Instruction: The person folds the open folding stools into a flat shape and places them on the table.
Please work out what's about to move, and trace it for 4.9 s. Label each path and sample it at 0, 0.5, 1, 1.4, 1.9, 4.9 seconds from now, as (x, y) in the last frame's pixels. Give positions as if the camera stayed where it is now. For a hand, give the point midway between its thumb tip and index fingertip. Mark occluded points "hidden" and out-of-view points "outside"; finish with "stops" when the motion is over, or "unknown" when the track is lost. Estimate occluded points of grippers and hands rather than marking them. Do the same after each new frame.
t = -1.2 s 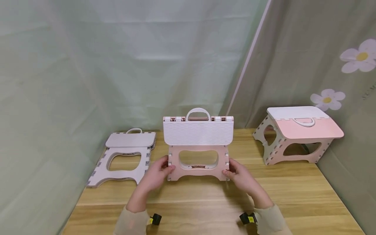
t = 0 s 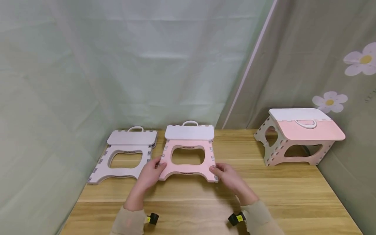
pink and white folding stool: (298, 136) (298, 136) (298, 136) (298, 136) (298, 136) (289, 137)
left hand: (156, 160) (154, 161) (153, 163) (154, 164) (155, 165) (170, 156)
right hand: (204, 167) (200, 167) (198, 169) (198, 169) (199, 168) (316, 134)

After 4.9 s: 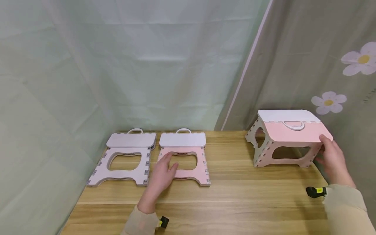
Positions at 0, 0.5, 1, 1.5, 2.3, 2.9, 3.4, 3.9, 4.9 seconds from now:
pink and white folding stool: (288, 138) (273, 139) (261, 140) (255, 141) (253, 141) stops
left hand: (168, 158) (181, 156) (203, 158) (216, 158) (216, 158) (220, 161) (220, 163) (220, 167) (218, 172)
right hand: (315, 135) (298, 135) (284, 137) (278, 137) (283, 142) (265, 160) (262, 162) stops

